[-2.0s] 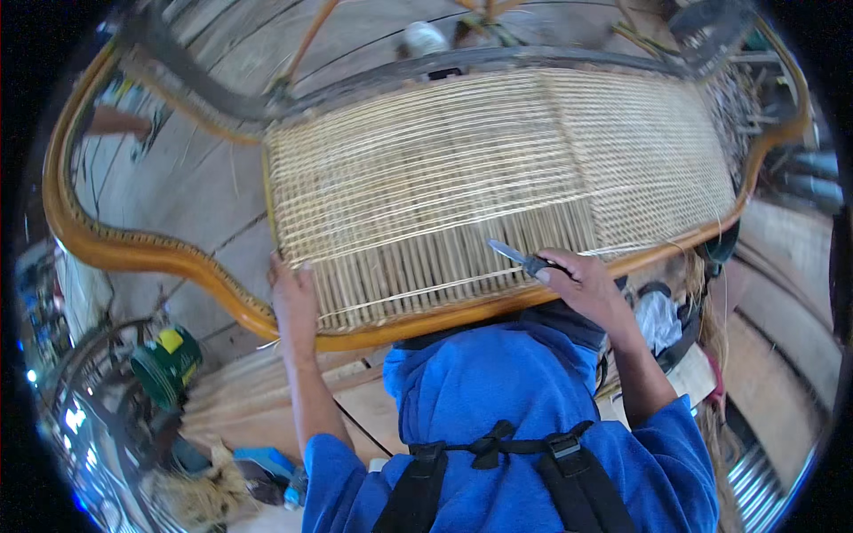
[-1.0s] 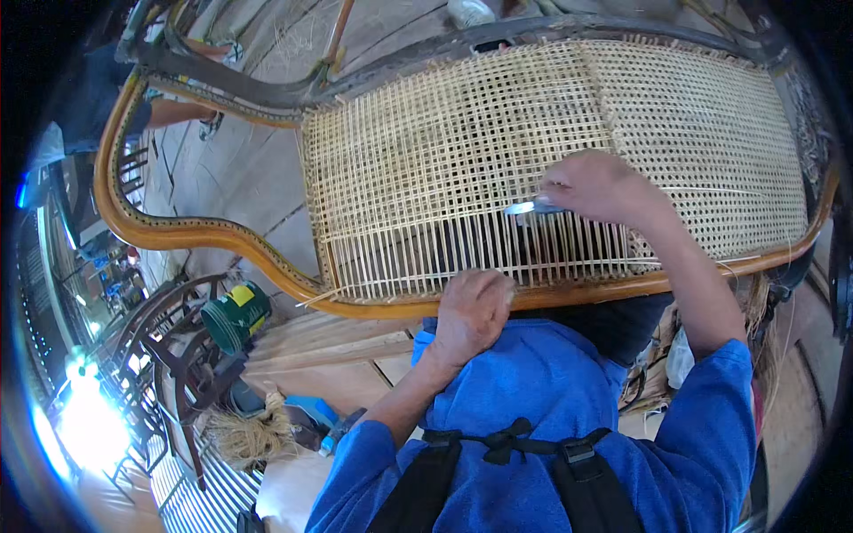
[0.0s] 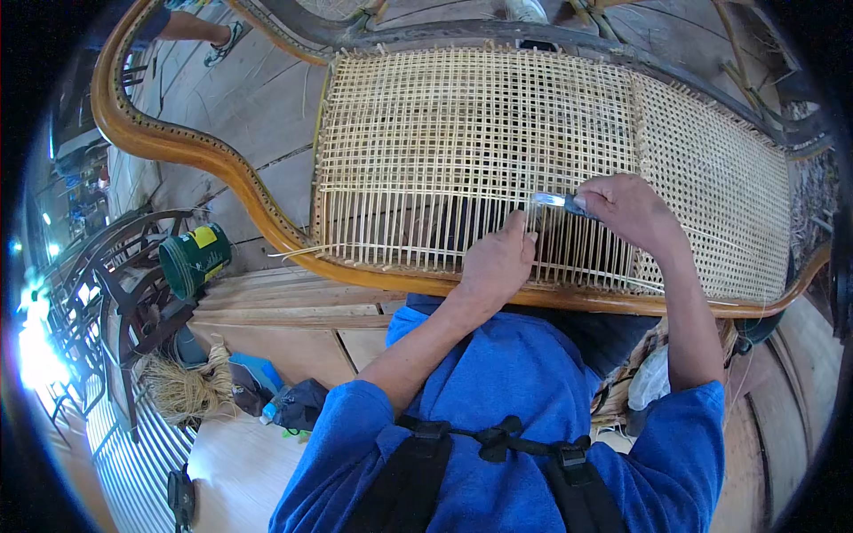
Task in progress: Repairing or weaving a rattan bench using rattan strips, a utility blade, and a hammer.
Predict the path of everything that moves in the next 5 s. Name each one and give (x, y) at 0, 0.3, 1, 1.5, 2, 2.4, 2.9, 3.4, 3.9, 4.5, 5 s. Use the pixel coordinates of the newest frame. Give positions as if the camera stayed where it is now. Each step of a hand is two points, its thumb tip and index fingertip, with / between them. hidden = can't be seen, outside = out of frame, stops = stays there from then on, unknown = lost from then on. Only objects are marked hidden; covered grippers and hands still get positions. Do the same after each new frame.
utility knife with shiny blade: (566, 203) (587, 224) (608, 380) hidden hidden hidden hidden hidden hidden hidden hidden
black-handled shears: hidden hidden hidden (573, 403) (617, 393) (658, 311) (649, 305) (647, 305) (642, 296) (590, 406) hidden
long thin rattan strip: hidden hidden hidden hidden (677, 203) (681, 213) (673, 221) (670, 226) (668, 217) (715, 229) hidden
left hand: (529, 237)/(515, 222) (537, 247)/(531, 220) (520, 252)/(517, 240) (580, 253)/(565, 245) (652, 209)/(650, 204) (656, 217)/(654, 213) (662, 231)/(658, 227) (662, 232)/(660, 225) (662, 223)/(657, 215) (618, 216)/(623, 201) (613, 217)/(626, 206)
right hand: (583, 200)/(587, 208) (603, 218)/(601, 216) (596, 394)/(603, 388) (586, 388)/(614, 387) (625, 360)/(621, 365) (640, 268)/(647, 316) (634, 270)/(645, 299) (629, 266)/(639, 294) (629, 266)/(634, 293) (607, 380)/(622, 372) (638, 221)/(636, 209)

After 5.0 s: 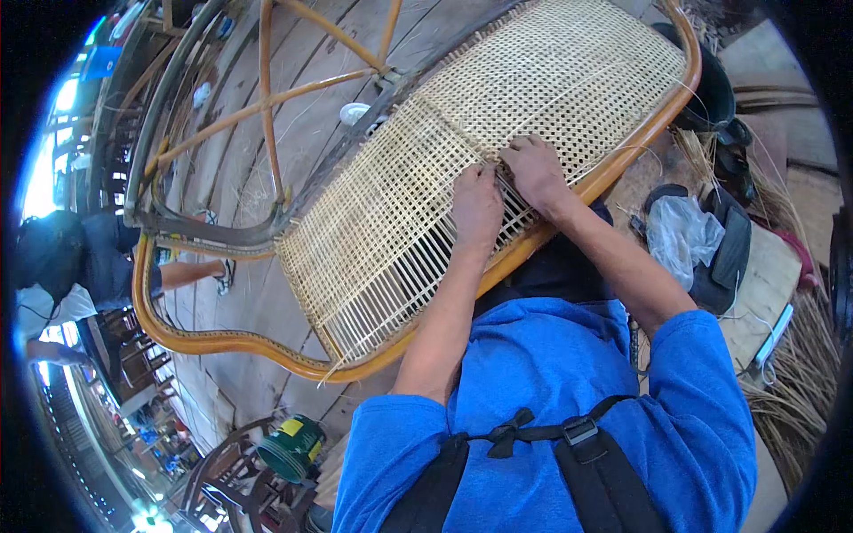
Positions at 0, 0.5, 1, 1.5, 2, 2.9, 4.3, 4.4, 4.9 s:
black-handled shears: hidden hidden hidden hidden hidden hidden (630, 340) (632, 335) (658, 328)
left hand: (491, 182)/(493, 166) (496, 171)/(494, 166) (496, 167)/(490, 162) (496, 169)/(492, 165) (492, 169)/(488, 166) (487, 184)/(492, 170) (478, 182)/(482, 160) (478, 181)/(478, 161) (494, 180)/(476, 163)
right hand: (512, 164)/(506, 158) (512, 168)/(506, 160) (508, 166)/(504, 158) (511, 170)/(501, 161) (504, 172)/(500, 164) (612, 165)/(609, 154) (636, 311)/(640, 303) (639, 318)/(640, 309) (629, 308)/(626, 299)

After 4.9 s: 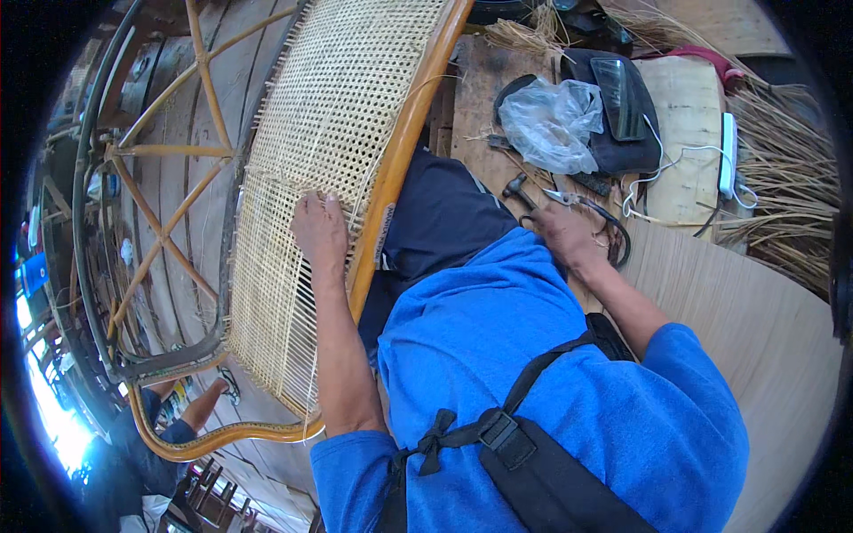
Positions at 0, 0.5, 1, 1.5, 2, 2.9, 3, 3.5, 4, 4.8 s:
thin metal awl: hidden (559, 193) (411, 163) (299, 168) (297, 179) (270, 177) (248, 170) (281, 197) (269, 206) (274, 199)
left hand: (330, 199)/(313, 194) (449, 240)/(428, 210) (455, 204)/(439, 190) (356, 204)/(327, 196) (360, 201)/(332, 192) (371, 218)/(344, 211) (375, 219)/(343, 208) (378, 219)/(348, 210) (372, 216)/(342, 211) (372, 215)/(341, 210)
right hand: (546, 225)/(538, 218) (551, 197)/(550, 191) (408, 91)/(395, 102) (281, 97)/(298, 134) (277, 131)/(295, 161) (231, 165)/(252, 168) (208, 142)/(231, 153) (245, 167)/(266, 177) (236, 168)/(256, 180) (238, 176)/(256, 184)

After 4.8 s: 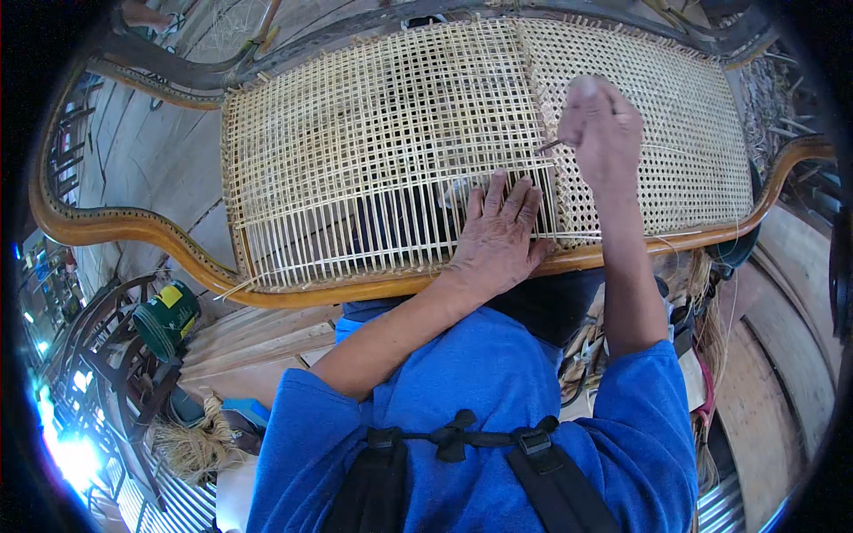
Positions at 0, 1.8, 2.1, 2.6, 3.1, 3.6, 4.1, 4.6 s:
thin metal awl: (558, 141) (566, 133) (559, 134) (637, 172) (440, 208) (450, 149) (490, 177) (531, 209)
left hand: (547, 242)/(530, 192) (556, 228)/(542, 183) (556, 230)/(543, 184) (512, 292)/(509, 248) (396, 281)/(389, 260) (373, 237)/(370, 224) (401, 197)/(378, 187) (394, 194)/(355, 165)
right hand: (584, 79)/(563, 98) (591, 81)/(570, 97) (572, 77)/(556, 93) (716, 148)/(687, 152) (411, 137)/(422, 163) (501, 82)/(487, 109) (597, 314)/(590, 324) (613, 190)/(603, 222)

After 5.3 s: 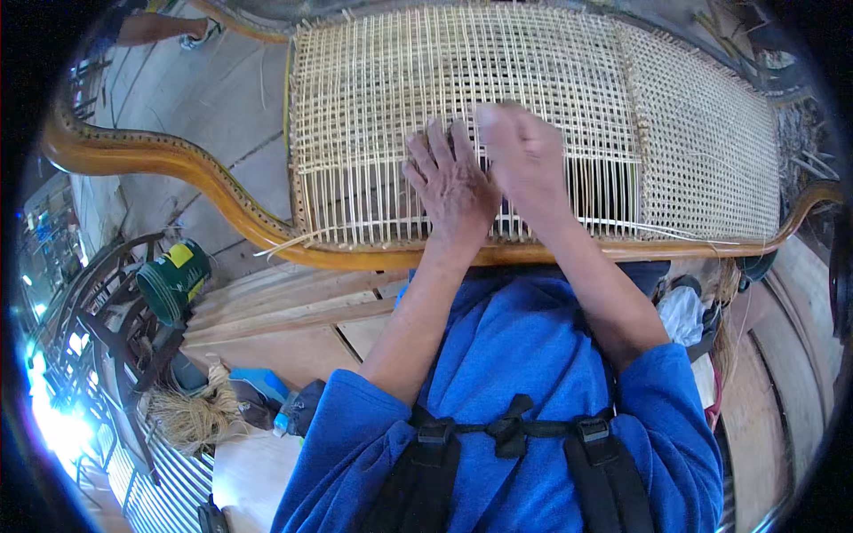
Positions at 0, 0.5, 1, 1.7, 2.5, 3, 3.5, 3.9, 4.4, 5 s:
long thin rattan strip: hidden (734, 176) (703, 168) (705, 257) (699, 242) (692, 233) (692, 232) (690, 230) (698, 236) (698, 239)
left hand: (491, 166)/(455, 124) (628, 219)/(628, 198) (680, 165)/(666, 158) (630, 246)/(616, 239) (630, 190)/(616, 189) (614, 191)/(597, 192) (609, 187)/(596, 190) (619, 204)/(609, 191) (622, 219)/(614, 188) (625, 219)/(616, 198)
right hand: (510, 115)/(500, 121) (629, 326)/(615, 331) (644, 315)/(639, 309) (668, 236)/(656, 232) (652, 189)/(649, 189) (651, 181)/(650, 189) (650, 187)/(647, 188) (640, 183)/(639, 183) (645, 194)/(641, 196) (641, 193)/(639, 193)

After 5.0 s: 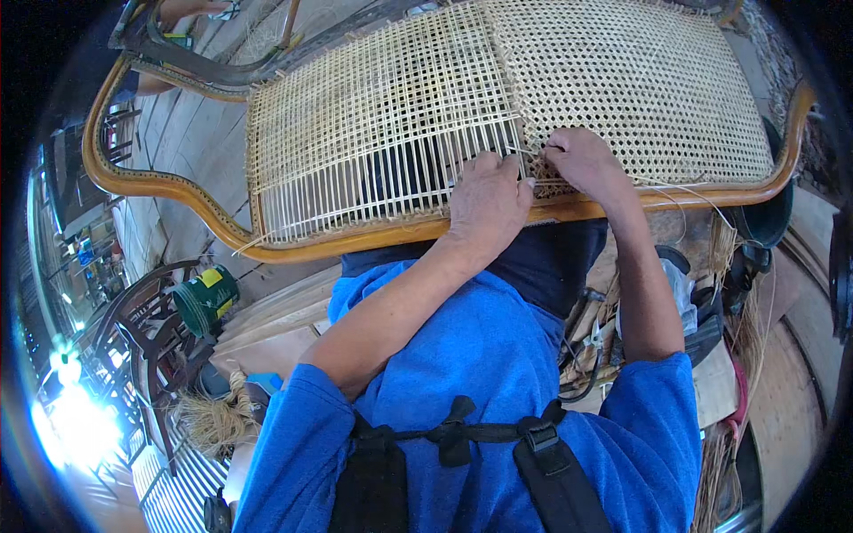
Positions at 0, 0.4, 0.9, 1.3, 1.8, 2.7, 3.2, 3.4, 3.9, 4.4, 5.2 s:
left hand: (524, 183)/(512, 164) (532, 190)/(513, 162) (530, 196)/(513, 164) (530, 195)/(514, 162) (510, 161)/(499, 158) (495, 159)/(490, 166) (487, 158)/(481, 163) (487, 164)/(484, 171) (484, 159)/(480, 164) (486, 161)/(487, 169) (478, 154)/(473, 151)
right hand: (546, 152)/(554, 155) (549, 153)/(558, 158) (550, 152)/(557, 158) (550, 153)/(555, 157) (547, 151)/(553, 152) (549, 156)/(557, 155) (542, 149)/(549, 148) (547, 150)/(552, 148) (539, 143)/(548, 142) (540, 146)/(547, 144) (532, 142)/(537, 133)

